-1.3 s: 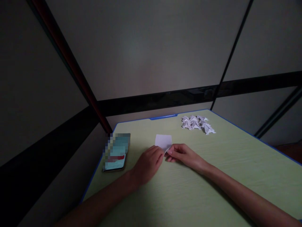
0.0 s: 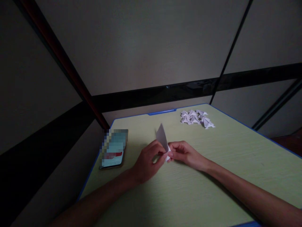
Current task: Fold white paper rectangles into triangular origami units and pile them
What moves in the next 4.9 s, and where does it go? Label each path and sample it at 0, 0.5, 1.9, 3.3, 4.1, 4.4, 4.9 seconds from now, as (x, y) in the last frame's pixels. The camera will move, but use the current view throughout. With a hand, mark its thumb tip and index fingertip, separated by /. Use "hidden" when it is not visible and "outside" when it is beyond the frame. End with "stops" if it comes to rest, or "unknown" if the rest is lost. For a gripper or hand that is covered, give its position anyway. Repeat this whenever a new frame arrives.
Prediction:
white paper rectangle: (163, 139) (169, 129) (162, 139) (168, 144) stops
white paper rectangle: (162, 140) (144, 132) stops
left hand: (165, 155)/(164, 158) (147, 144)/(148, 148) (157, 141)/(155, 146) (164, 144)/(166, 148) stops
right hand: (167, 155)/(172, 158) (175, 136)/(179, 142) (173, 148)/(174, 148) (174, 139)/(178, 144) (173, 139)/(178, 145) (173, 140)/(177, 143) (173, 140)/(177, 142)

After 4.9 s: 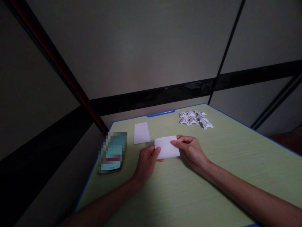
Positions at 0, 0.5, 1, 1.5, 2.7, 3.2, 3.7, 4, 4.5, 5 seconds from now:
white paper rectangle: (167, 147) (167, 147) (167, 148) (167, 148) (170, 159) (171, 158) (168, 152) (169, 153) (166, 150) (167, 151)
left hand: (163, 148)/(166, 151) (163, 148)/(166, 151) (162, 147)/(165, 153) (162, 147)/(163, 156) (164, 151)/(167, 150) (166, 155)/(162, 161) (163, 150)/(158, 157) (163, 150)/(158, 158) (162, 149)/(158, 155) (160, 146)/(160, 150)
right hand: (171, 142)/(176, 144) (172, 143)/(177, 145) (171, 143)/(177, 145) (171, 143)/(177, 146) (169, 148)/(179, 142) (167, 152)/(172, 137) (172, 141)/(179, 132) (172, 139)/(178, 135) (169, 141)/(165, 147) (167, 143)/(164, 149)

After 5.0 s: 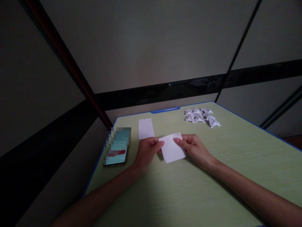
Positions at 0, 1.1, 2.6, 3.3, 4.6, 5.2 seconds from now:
white paper rectangle: (172, 148) (171, 144) (180, 174) (181, 163) (182, 177) (180, 162)
left hand: (165, 142)/(166, 146) (169, 146)/(165, 149) (172, 156)/(169, 163) (165, 147)/(164, 153) (174, 156)/(170, 163) (164, 149)/(163, 155)
right hand: (173, 139)/(169, 146) (175, 137)/(176, 146) (173, 154)/(180, 160) (176, 143)/(183, 149) (176, 155)/(181, 157) (177, 146)/(184, 149)

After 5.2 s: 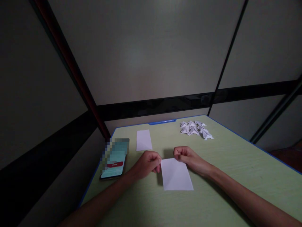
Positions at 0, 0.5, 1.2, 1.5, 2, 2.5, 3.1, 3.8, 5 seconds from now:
white paper rectangle: (176, 174) (173, 167) (158, 158) (162, 166) (165, 164) (161, 160) (162, 154) (169, 157) (165, 156)
left hand: (161, 161)/(160, 167) (163, 154)/(163, 162) (151, 146)/(150, 155) (160, 152)/(157, 163) (164, 156)/(164, 165) (159, 152)/(156, 162) (161, 152)/(159, 155) (165, 157)/(169, 156) (167, 157)/(168, 156)
right hand: (173, 157)/(180, 161) (176, 152)/(180, 156) (174, 157)/(169, 150) (171, 172)/(168, 170) (166, 159)/(170, 162) (169, 159)/(171, 159) (169, 162)/(168, 161) (172, 152)/(176, 156) (169, 152)/(172, 155)

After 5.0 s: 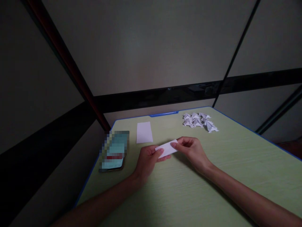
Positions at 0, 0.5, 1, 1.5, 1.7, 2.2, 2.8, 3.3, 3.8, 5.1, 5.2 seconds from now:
white paper rectangle: (167, 149) (168, 149) (167, 149) (167, 150) (167, 150) (168, 162) (167, 161) (165, 155) (173, 159) (166, 152) (167, 152)
left hand: (168, 150)/(169, 149) (169, 149)/(171, 148) (169, 149)/(170, 148) (168, 149)/(170, 148) (169, 149)/(171, 149) (169, 156)/(172, 167) (168, 155)/(173, 165) (167, 149)/(172, 154) (173, 157)/(172, 169) (168, 150)/(170, 157) (167, 150)/(170, 156)
right hand: (171, 145)/(174, 147) (173, 144)/(176, 148) (172, 145)/(176, 148) (173, 145)/(180, 149) (172, 146)/(183, 148) (170, 154)/(179, 143) (169, 153)/(174, 146) (168, 147)/(172, 153) (172, 143)/(177, 153) (168, 150)/(173, 160) (168, 150)/(173, 160)

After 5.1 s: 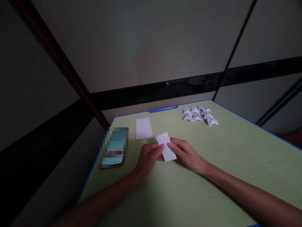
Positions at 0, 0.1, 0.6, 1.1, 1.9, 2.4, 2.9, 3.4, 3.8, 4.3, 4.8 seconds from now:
white paper rectangle: (166, 147) (167, 147) (166, 147) (164, 144) (172, 160) (184, 155) (174, 145) (176, 162) (173, 153) (171, 148) (174, 153)
left hand: (167, 145)/(169, 152) (167, 145)/(170, 151) (166, 145)/(170, 152) (164, 144)/(169, 147) (170, 153)/(170, 159) (166, 155)/(164, 164) (164, 142)/(163, 149) (169, 153)/(166, 162) (164, 146)/(160, 156) (166, 147)/(164, 155) (168, 150)/(168, 161)
right hand: (168, 144)/(173, 154) (168, 145)/(173, 154) (167, 145)/(172, 154) (168, 144)/(174, 155) (172, 150)/(179, 156) (187, 137)/(192, 143) (176, 137)/(180, 144) (172, 153)/(178, 159) (185, 148)/(191, 151) (171, 143)/(178, 154) (173, 139)/(181, 153)

